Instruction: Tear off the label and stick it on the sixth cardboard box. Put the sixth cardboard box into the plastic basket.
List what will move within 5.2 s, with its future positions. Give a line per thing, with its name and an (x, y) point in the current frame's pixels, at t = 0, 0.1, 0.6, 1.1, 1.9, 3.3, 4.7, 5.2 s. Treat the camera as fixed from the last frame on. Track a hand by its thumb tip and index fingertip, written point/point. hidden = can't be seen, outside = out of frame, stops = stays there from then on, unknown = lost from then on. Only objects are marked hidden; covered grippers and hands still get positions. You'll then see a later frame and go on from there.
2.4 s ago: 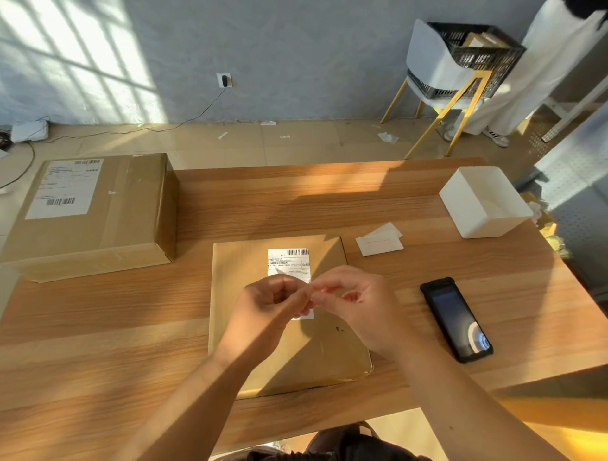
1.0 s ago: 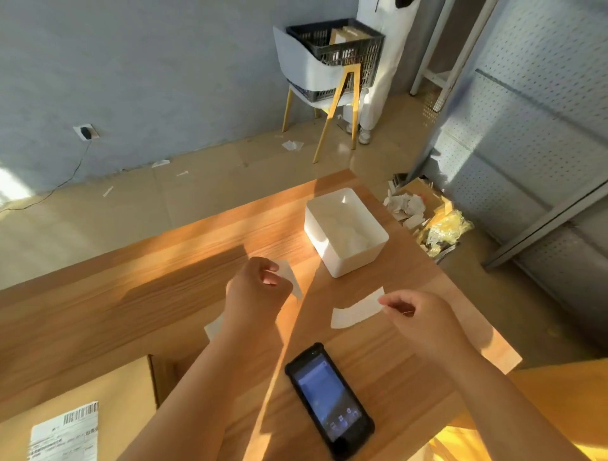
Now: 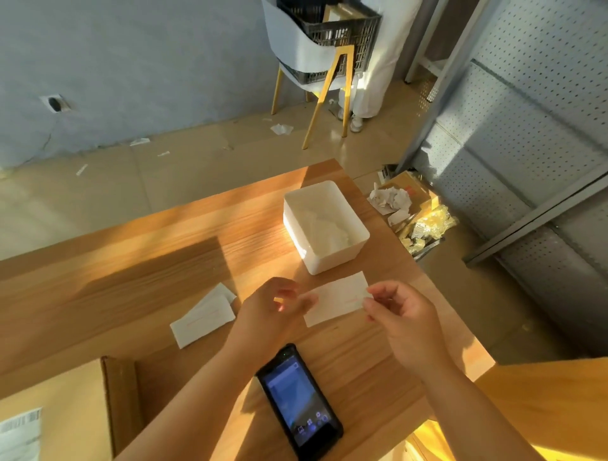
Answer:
square cardboard box with central shipping label: (62, 418) (62, 418) (62, 418) (62, 418) (62, 418) outside hidden hidden
white sticker label: (336, 298) (311, 308) outside outside outside outside stops
left hand: (317, 292)/(303, 282) (296, 317)/(283, 312) outside outside outside outside unknown
right hand: (360, 301)/(364, 290) (341, 310)/(343, 299) (129, 456)/(143, 426) outside outside outside unknown

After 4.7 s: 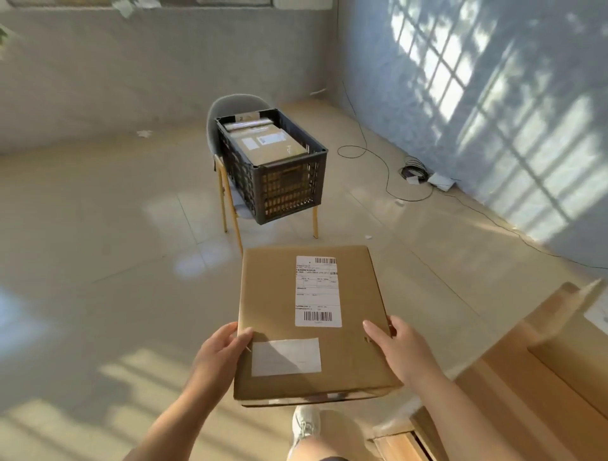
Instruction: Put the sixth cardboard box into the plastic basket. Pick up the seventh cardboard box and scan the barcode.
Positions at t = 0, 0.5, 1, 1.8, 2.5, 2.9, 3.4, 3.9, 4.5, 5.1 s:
square cardboard box with central shipping label: (313, 321) (269, 193) (250, 143) (253, 104) (249, 99) (245, 98) (242, 93) (242, 93) hidden hidden
left hand: (247, 329)/(255, 333) (221, 206)/(225, 207) (213, 153)/(214, 153) (228, 109)/(226, 107) (234, 106)/(234, 103) (233, 106)/(235, 105) (260, 111)/(265, 113) (285, 177)/(294, 179) (374, 257)/(382, 260) (483, 357)/(481, 351)
right hand: (365, 320)/(369, 329) (305, 193)/(309, 203) (281, 146)/(285, 152) (272, 116)/(280, 125) (254, 116)/(274, 112) (247, 113)/(268, 113) (275, 125)/(288, 132) (291, 201)/(309, 214) (383, 312)/(386, 316) (535, 446)/outside

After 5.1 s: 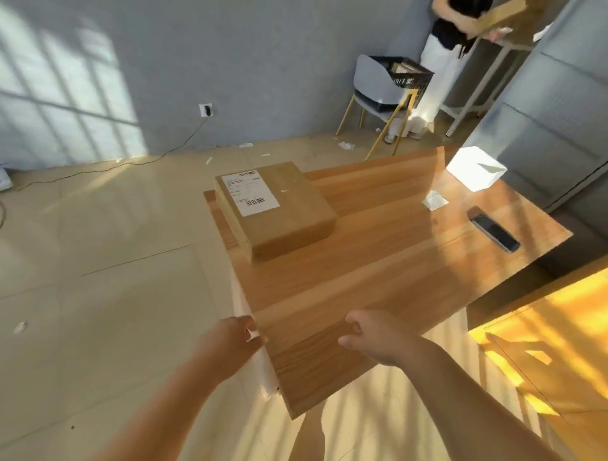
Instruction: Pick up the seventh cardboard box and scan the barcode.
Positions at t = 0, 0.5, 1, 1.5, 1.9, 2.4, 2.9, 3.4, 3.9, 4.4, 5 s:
taped cardboard box with corner shipping label: (275, 209) (275, 209) (278, 208) (336, 209) (403, 223) (416, 219) stops
black handheld barcode scanner: (495, 231) (495, 231) (495, 231) (495, 231) (495, 231) (495, 231) (493, 230) (489, 228) (478, 205) (478, 213) (484, 214)
left hand: (265, 332)/(257, 325) (272, 256)/(256, 247) (261, 223)/(250, 221) (324, 222)/(304, 210) (398, 246)/(379, 236) (438, 226)/(426, 220) (455, 238)/(452, 228) (462, 227)/(450, 214) (429, 257)/(426, 246) (427, 262)/(426, 249) (426, 240)/(420, 239)
right hand: (337, 335)/(345, 315) (335, 246)/(343, 234) (320, 205)/(335, 198) (376, 211)/(380, 214) (438, 224)/(445, 224) (465, 220)/(461, 217) (484, 236)/(498, 217) (479, 225)/(482, 229) (479, 219)/(473, 197) (485, 227)/(477, 206) (483, 228)/(483, 208)

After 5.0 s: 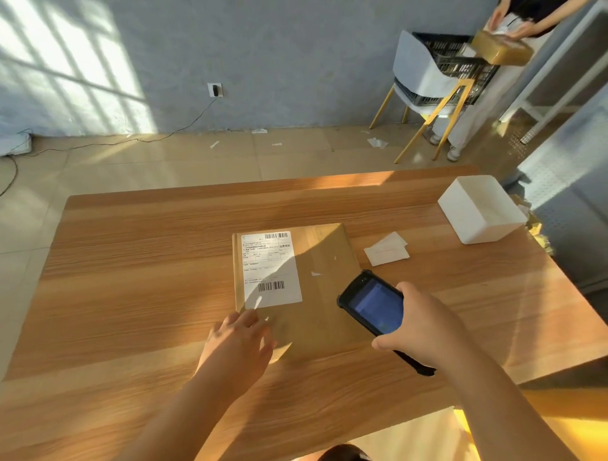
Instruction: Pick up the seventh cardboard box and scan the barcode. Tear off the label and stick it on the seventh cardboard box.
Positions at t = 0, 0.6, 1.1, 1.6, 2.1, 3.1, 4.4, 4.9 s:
black handheld barcode scanner: (384, 317) (459, 338) (454, 321) (459, 327) stops
white sticker label with red line: (387, 252) (387, 252) (387, 252) (387, 252) (387, 252) (384, 266) (325, 285) (318, 292)
left hand: (274, 336)/(274, 328) (354, 300)/(347, 286) (356, 274)/(348, 261) (350, 278)/(347, 266) (350, 275)/(347, 266) (359, 272)/(368, 266) (299, 318)/(309, 320) (309, 312)/(317, 318)
right hand: (369, 343)/(392, 304) (441, 346)/(465, 326) (437, 327)/(467, 304) (403, 252)/(411, 248) (397, 253)/(406, 249) (386, 255)/(387, 250) (322, 309)/(326, 292) (325, 305)/(326, 292)

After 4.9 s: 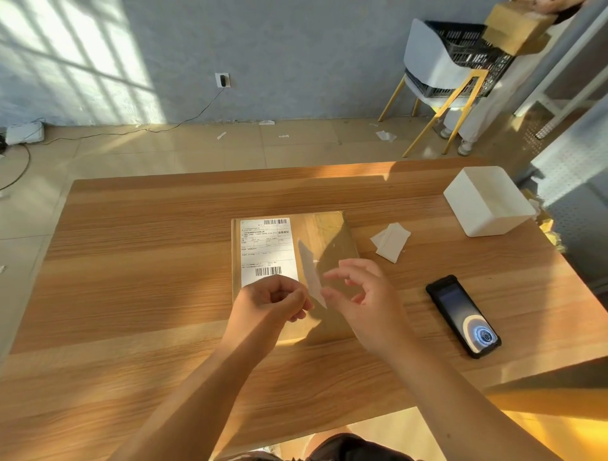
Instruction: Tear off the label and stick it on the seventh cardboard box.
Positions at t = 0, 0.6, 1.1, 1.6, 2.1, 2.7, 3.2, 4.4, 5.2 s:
white sticker label with red line: (312, 274) (348, 283) (447, 262) (510, 252) (541, 240) (524, 234) (415, 253) (274, 312) (276, 313)
label backing paper: hidden (325, 269) (391, 266) (458, 231) hidden hidden hidden hidden hidden
left hand: (303, 294)/(310, 300) (334, 289)/(341, 293) (354, 264)/(361, 270) (455, 221)/(455, 216) (496, 190)/(504, 189) (492, 228)/(486, 226) (381, 260)/(383, 259) (243, 322)/(239, 320) (252, 326)/(249, 302)
right hand: (319, 287)/(319, 274) (361, 276)/(355, 276) (474, 258)/(470, 261) (530, 248)/(526, 246) (560, 251)/(556, 241) (545, 254)/(550, 237) (440, 258)/(437, 255) (298, 309)/(293, 307) (303, 310)/(301, 290)

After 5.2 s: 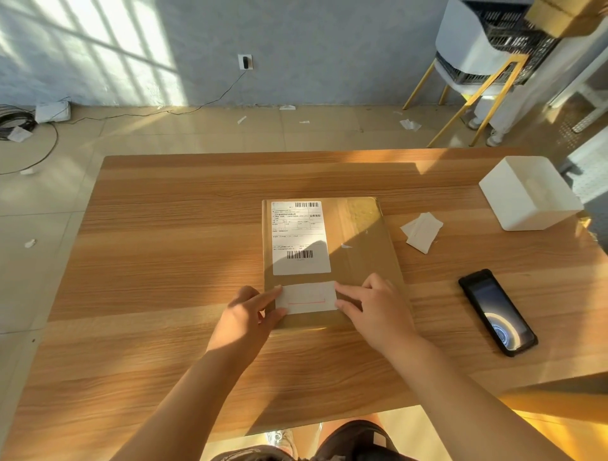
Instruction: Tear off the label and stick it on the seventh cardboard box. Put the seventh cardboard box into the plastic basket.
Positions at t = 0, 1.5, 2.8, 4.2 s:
taped cardboard box with corner shipping label: (331, 259) (109, 336) outside outside
white sticker label with red line: (307, 298) (82, 429) stops
left hand: (282, 309)/(280, 284) (4, 453)/outside outside outside
right hand: (334, 296)/(333, 276) (166, 300)/(189, 265) outside outside

